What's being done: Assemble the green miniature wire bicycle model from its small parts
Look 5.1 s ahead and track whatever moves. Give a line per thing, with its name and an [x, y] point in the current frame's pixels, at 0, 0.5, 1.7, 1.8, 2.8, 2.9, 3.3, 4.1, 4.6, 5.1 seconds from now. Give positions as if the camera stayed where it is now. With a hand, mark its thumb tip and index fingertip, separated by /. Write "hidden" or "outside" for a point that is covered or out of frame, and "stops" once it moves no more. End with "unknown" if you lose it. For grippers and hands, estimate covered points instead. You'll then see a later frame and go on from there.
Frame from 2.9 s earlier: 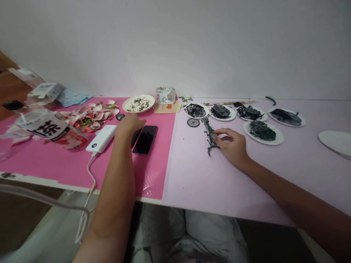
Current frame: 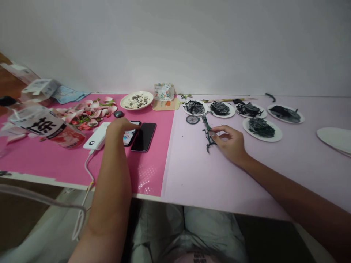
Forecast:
small black screwdriver: hidden hidden hidden hidden hidden [235, 129] [224, 125] [232, 128] stops
left hand: [141, 127]/[130, 127] [140, 129]/[129, 129] [145, 108]/[144, 111] [150, 107]/[150, 111] [208, 130]/[209, 130] [207, 129]/[209, 129] [206, 124]/[204, 130] [208, 121]/[204, 130] [207, 122]/[203, 129] [204, 122]/[200, 124]
right hand: [210, 133]/[210, 131] [209, 133]/[209, 131] [210, 133]/[209, 131] [211, 132]/[209, 131] [212, 132]/[207, 129] [212, 133]/[206, 129] [219, 125]/[214, 125] [203, 138]/[208, 141] [206, 136]/[208, 138] [206, 137]/[208, 139]

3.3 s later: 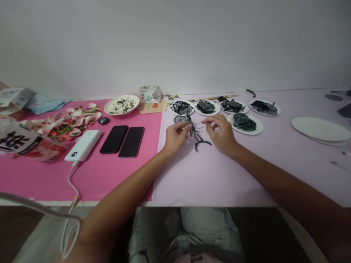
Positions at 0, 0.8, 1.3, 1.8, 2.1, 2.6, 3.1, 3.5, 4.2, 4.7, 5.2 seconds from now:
small black screwdriver: [210, 123] [218, 126] stops
curved dark green mudguard: [201, 142] [201, 142] [201, 142] [201, 142] [201, 142] [197, 145] [198, 131] [196, 127] [196, 130] [199, 130] [202, 130]
left hand: [193, 124]/[192, 129] [194, 121]/[191, 130] [193, 121]/[191, 128] [191, 122]/[188, 125] [190, 121]/[187, 124] [188, 122]/[185, 125] [188, 124]/[186, 125] [189, 125]/[188, 124] [193, 127]/[192, 126] stops
right hand: [206, 124]/[201, 124] [192, 138]/[197, 140] [195, 136]/[196, 137] [195, 136]/[196, 138] [194, 135]/[196, 137] [198, 142]/[198, 143] [200, 130]/[198, 130] [200, 128]/[197, 127] [197, 132]/[192, 134] [197, 131]/[195, 131] [198, 129]/[196, 131]

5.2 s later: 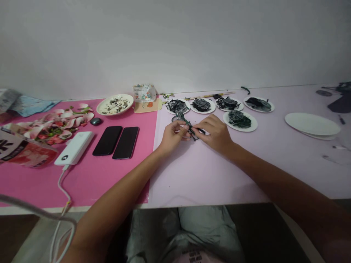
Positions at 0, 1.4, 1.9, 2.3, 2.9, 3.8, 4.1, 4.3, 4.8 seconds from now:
right hand: [194, 128]/[192, 130] [195, 127]/[194, 131] [194, 127]/[193, 130] [193, 128]/[192, 130] [189, 133]/[192, 126] [184, 141]/[186, 127] [184, 144]/[183, 126] [187, 137]/[185, 124] [208, 120]/[211, 125]

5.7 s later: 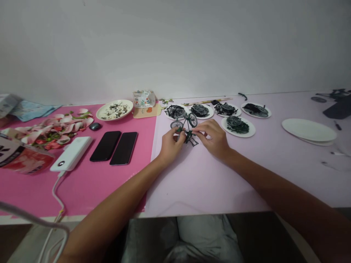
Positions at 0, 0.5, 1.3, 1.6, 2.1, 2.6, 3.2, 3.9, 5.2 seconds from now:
right hand: [193, 133]/[191, 132] [193, 132]/[191, 133] [193, 133]/[191, 133] [192, 133]/[191, 133] [192, 133]/[191, 134] [193, 133]/[191, 133] [192, 133]/[190, 133] [196, 132]/[197, 135] [193, 132]/[196, 138]

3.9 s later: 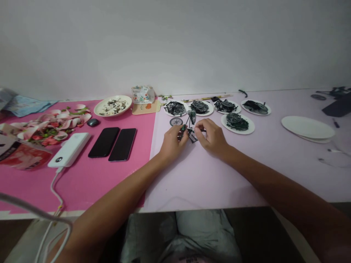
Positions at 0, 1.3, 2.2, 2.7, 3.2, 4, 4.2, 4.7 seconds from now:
green miniature bicycle frame: [188, 127] [184, 125] [186, 123] [186, 123] [183, 122] [186, 120] [188, 121] [189, 123]
left hand: [187, 131]/[188, 130] [184, 130]/[185, 128] [184, 130]/[187, 126] [185, 131]/[187, 126] [182, 126]/[180, 124] [186, 127]/[182, 122] [189, 129]/[184, 124] [190, 131]/[189, 126]
right hand: [196, 128]/[197, 132] [192, 129]/[195, 134] [190, 129]/[193, 135] [191, 128]/[192, 139] [203, 115]/[202, 126] [192, 131]/[191, 128] [192, 127]/[193, 129] [194, 126]/[196, 126]

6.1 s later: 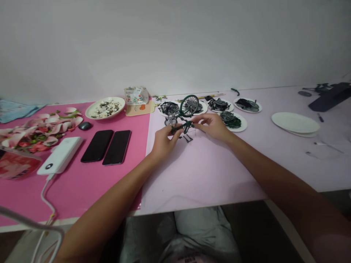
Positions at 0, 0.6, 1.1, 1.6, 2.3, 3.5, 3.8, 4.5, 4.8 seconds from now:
green miniature bicycle frame: [183, 122] [184, 122] [177, 120] [175, 120] [175, 120] [172, 119] stops
left hand: [185, 130]/[184, 127] [185, 131]/[183, 128] [182, 125]/[178, 125] [181, 124]/[176, 124] [179, 124]/[175, 124] [179, 124]/[173, 123] stops
right hand: [191, 124]/[192, 122] [186, 131]/[188, 133] [187, 131]/[189, 131] [190, 126]/[190, 122] [193, 131]/[191, 134] [197, 132]/[195, 132] [194, 132]/[193, 133] [192, 130]/[188, 133] [192, 130]/[186, 132]

